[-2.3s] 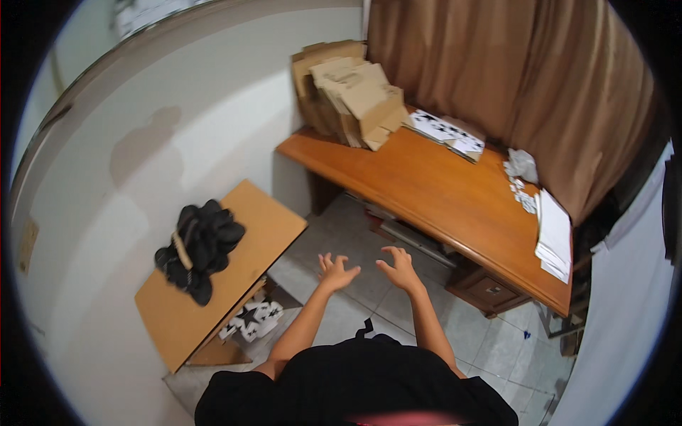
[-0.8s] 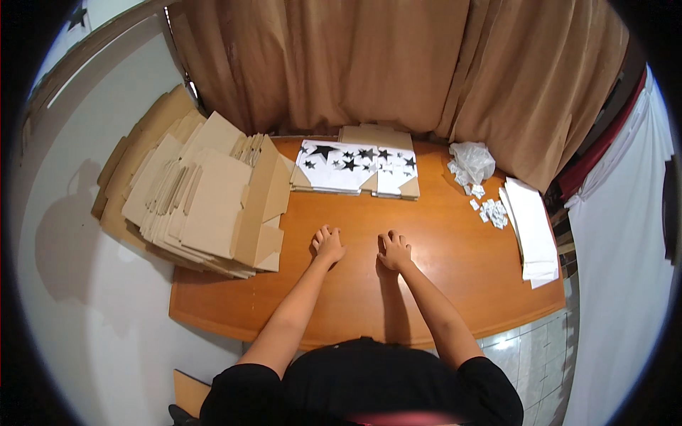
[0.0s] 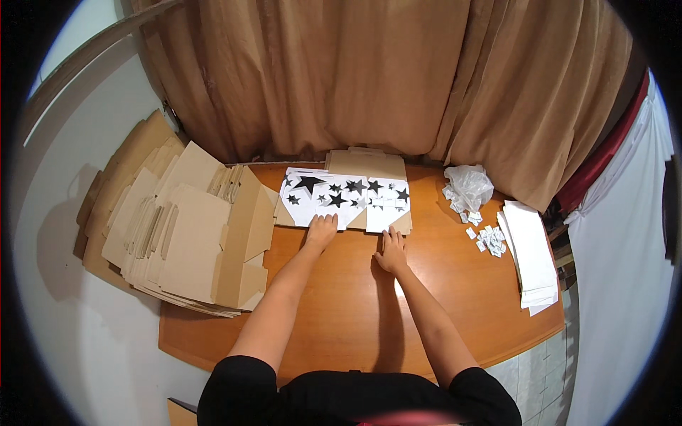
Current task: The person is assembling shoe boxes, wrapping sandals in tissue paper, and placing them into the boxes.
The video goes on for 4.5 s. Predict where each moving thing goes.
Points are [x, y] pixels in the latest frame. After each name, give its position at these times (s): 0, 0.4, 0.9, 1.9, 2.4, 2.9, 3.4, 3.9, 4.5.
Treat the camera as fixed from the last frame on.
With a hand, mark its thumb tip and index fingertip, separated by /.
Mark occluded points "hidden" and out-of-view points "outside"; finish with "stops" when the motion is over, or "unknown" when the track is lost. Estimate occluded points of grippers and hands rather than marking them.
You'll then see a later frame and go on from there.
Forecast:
star-patterned shoe box: [345, 196] [347, 209] [362, 240] [357, 305] [357, 304] [361, 293] [361, 291] [366, 294] [366, 302]
left hand: [331, 228]/[333, 217] [336, 236]/[336, 228] [375, 242]/[366, 243] [291, 295]/[291, 290] [289, 294]/[280, 281] [306, 292]/[295, 281] [318, 316]/[297, 279] [338, 322]/[318, 282] [340, 340]/[320, 286]
right hand: [375, 254]/[386, 231] [383, 276]/[396, 259] [384, 263]/[389, 257] [406, 273]/[389, 267] [388, 302]/[397, 300] [418, 290]/[432, 271] [425, 289]/[430, 271] [412, 308]/[421, 284] [466, 298]/[450, 303]

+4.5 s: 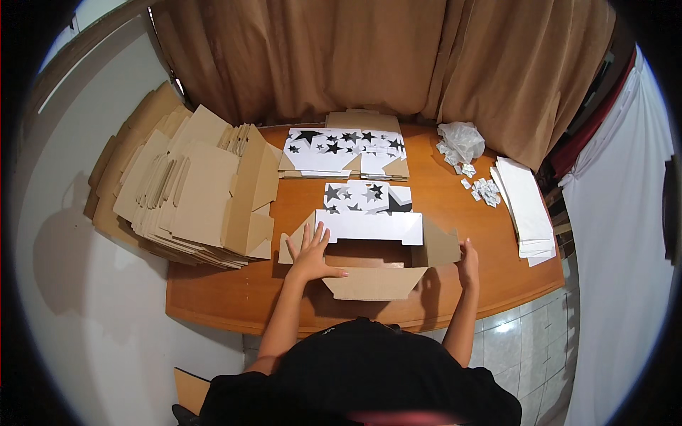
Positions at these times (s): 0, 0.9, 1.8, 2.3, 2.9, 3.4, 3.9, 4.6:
star-patterned shoe box: [370, 241] [365, 237] [365, 237] [365, 237] [365, 235] [364, 234] [361, 227] [332, 215]
left hand: [346, 280]/[325, 230] [337, 261]/[314, 226] [360, 273]/[347, 258] [339, 299]/[342, 267] [337, 240]/[317, 224] [330, 241]/[304, 229] [327, 242]/[305, 230] [374, 268]/[382, 253]
right hand: [465, 239]/[450, 245] [401, 243]/[416, 219] [389, 243]/[414, 211] [393, 234]/[416, 210] [396, 239]/[415, 213] [394, 242]/[415, 214] [399, 233]/[421, 214] [406, 228]/[401, 227]

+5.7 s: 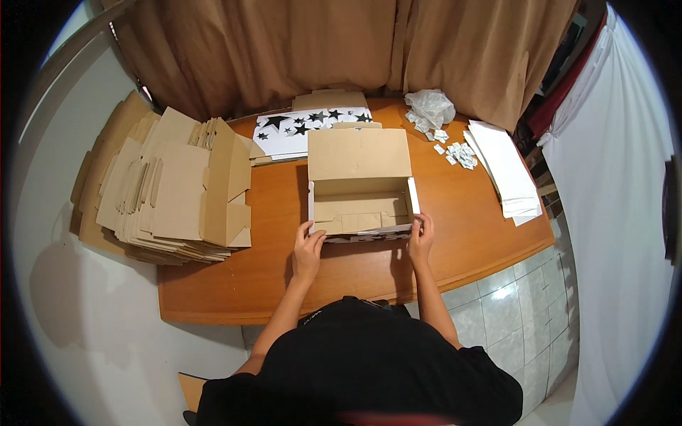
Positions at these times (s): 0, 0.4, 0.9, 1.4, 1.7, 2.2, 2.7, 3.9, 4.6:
star-patterned shoe box: [360, 194] [371, 190] [412, 177] [413, 174] [414, 175] [420, 174] [368, 195] [385, 202] [380, 199]
white tissue paper sheet: [503, 165] [503, 165] [503, 165] [507, 162] [508, 161] [506, 161] [429, 175] [380, 183] [378, 185]
left hand: [323, 236]/[323, 231] [327, 221]/[317, 209] [368, 211]/[356, 194] [458, 222]/[460, 203] [455, 222]/[457, 206] [416, 223]/[411, 208] [389, 245]/[382, 234] [403, 242]/[386, 231] [400, 250]/[382, 241]
right hand: [416, 222]/[418, 214] [424, 216]/[428, 212] [465, 208]/[467, 204] [495, 201]/[502, 191] [499, 195]/[501, 196] [488, 166]/[491, 162] [385, 204]/[386, 198] [386, 190]/[380, 173] [388, 194]/[384, 176]

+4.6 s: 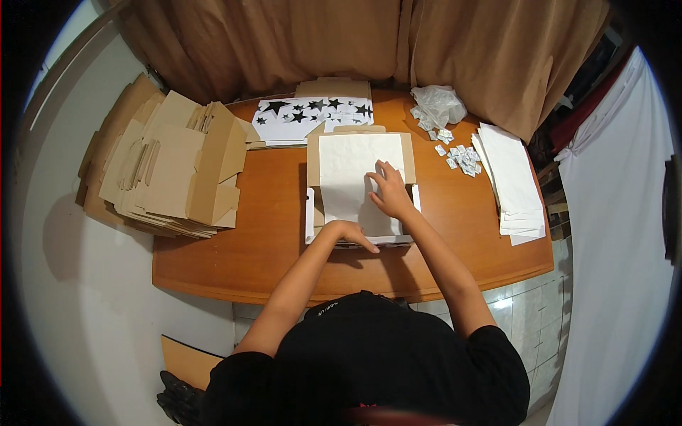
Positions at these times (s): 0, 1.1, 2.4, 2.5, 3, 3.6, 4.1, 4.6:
star-patterned shoe box: [361, 198] [321, 216] [300, 210] stops
white tissue paper sheet: [361, 183] [320, 201] [301, 171] stops
black sandal with patterned strap: hidden hidden outside outside outside outside outside [186, 388]
black sandal with patterned strap: hidden hidden outside outside outside outside outside [213, 417]
left hand: [375, 253]/[364, 239] [322, 254]/[310, 242] [236, 385]/[228, 379] [225, 405]/[219, 403] outside outside outside [205, 391]/[193, 385]
right hand: [374, 193]/[371, 174] [375, 215]/[369, 197] [236, 367]/[227, 363] [232, 389]/[224, 387] [232, 417]/[225, 416] [237, 413]/[230, 412] [237, 393]/[232, 390] [245, 357]/[241, 352]

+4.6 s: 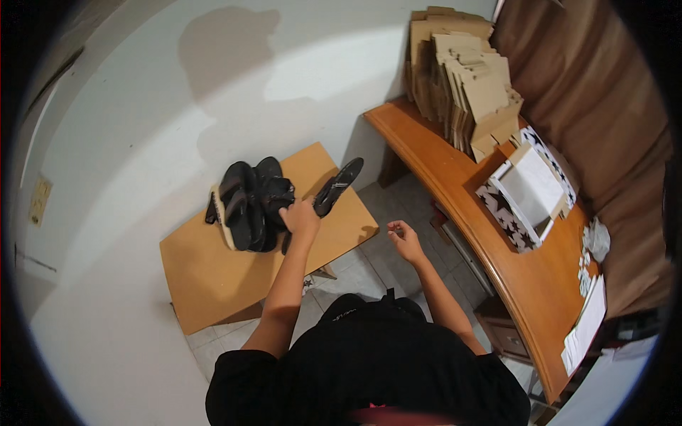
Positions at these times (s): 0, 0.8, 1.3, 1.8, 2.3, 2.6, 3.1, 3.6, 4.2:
black sandal with patterned strap: [338, 186] [520, 180] [563, 192] [559, 196] [533, 198] [534, 201] [532, 204] stops
black sandal with patterned strap: [290, 234] [468, 213] [507, 204] [497, 147] [506, 161] [506, 162] [506, 164] [505, 163] [505, 158]
left hand: [314, 211]/[312, 196] [472, 200]/[474, 184] [511, 182]/[508, 186] [489, 139]/[486, 144] [495, 156]/[499, 166] [496, 156]/[499, 166] [496, 158]/[497, 168] [496, 158]/[497, 167] [496, 151]/[495, 158]
right hand: [391, 232]/[390, 226] [536, 184]/[538, 180] [581, 200]/[578, 199] [578, 226]/[577, 228] [541, 233]/[548, 235] [541, 239]/[552, 239] [538, 241]/[550, 243] [526, 240]/[544, 242] [527, 249]/[545, 247]

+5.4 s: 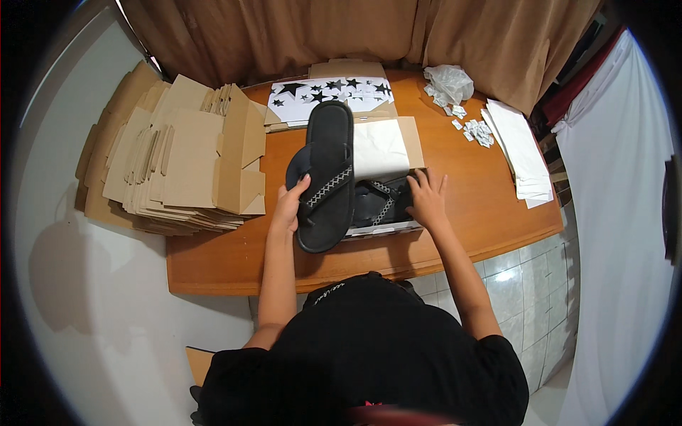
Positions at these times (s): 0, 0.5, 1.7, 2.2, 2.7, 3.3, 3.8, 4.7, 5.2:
star-patterned shoe box: [370, 186] [370, 186] [370, 185] [374, 184] [371, 183] [372, 182] [402, 164] [420, 155] [418, 155]
black sandal with patterned strap: [377, 202] [375, 169] [375, 169] [375, 169] [375, 169] hidden hidden hidden hidden
black sandal with patterned strap: [325, 178] [381, 168] [399, 156] [382, 187] [375, 192] [380, 199] [405, 184] [422, 172] [422, 172]
small white silica gel packet: hidden hidden hidden hidden hidden hidden hidden [448, 130] [417, 157]
left hand: [307, 175]/[312, 172] [363, 170]/[366, 168] [342, 193]/[337, 186] [330, 208]/[315, 183] [328, 212]/[318, 183] [326, 214]/[316, 183] [350, 195]/[343, 162] [374, 177]/[363, 158] [368, 182]/[365, 153]
right hand: [412, 202]/[413, 178] [398, 176]/[395, 164] [422, 159]/[420, 151] [381, 207]/[396, 201] [364, 211]/[377, 202] [410, 195]/[420, 184] [441, 173]/[450, 165] [448, 132]/[452, 130] [432, 147]/[430, 145]

